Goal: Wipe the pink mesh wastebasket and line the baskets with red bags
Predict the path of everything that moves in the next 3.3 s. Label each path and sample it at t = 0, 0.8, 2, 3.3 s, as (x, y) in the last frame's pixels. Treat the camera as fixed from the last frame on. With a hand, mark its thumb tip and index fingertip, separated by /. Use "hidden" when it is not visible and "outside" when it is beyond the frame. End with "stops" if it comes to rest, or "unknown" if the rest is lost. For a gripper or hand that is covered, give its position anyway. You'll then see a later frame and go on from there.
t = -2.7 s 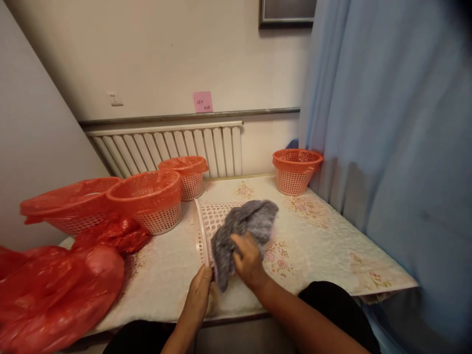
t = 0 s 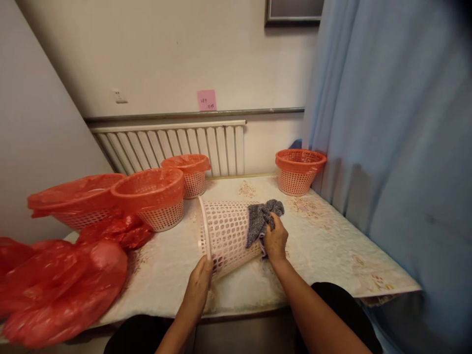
gray cleaning cloth: (264, 219) (237, 235) (259, 230) (258, 233)
left hand: (213, 258)/(221, 259) (212, 261)/(221, 264) (205, 272)/(218, 269) (204, 263)/(218, 264)
right hand: (270, 226)/(269, 212) (233, 260)/(223, 244) (266, 238)/(264, 223) (260, 240)/(255, 221)

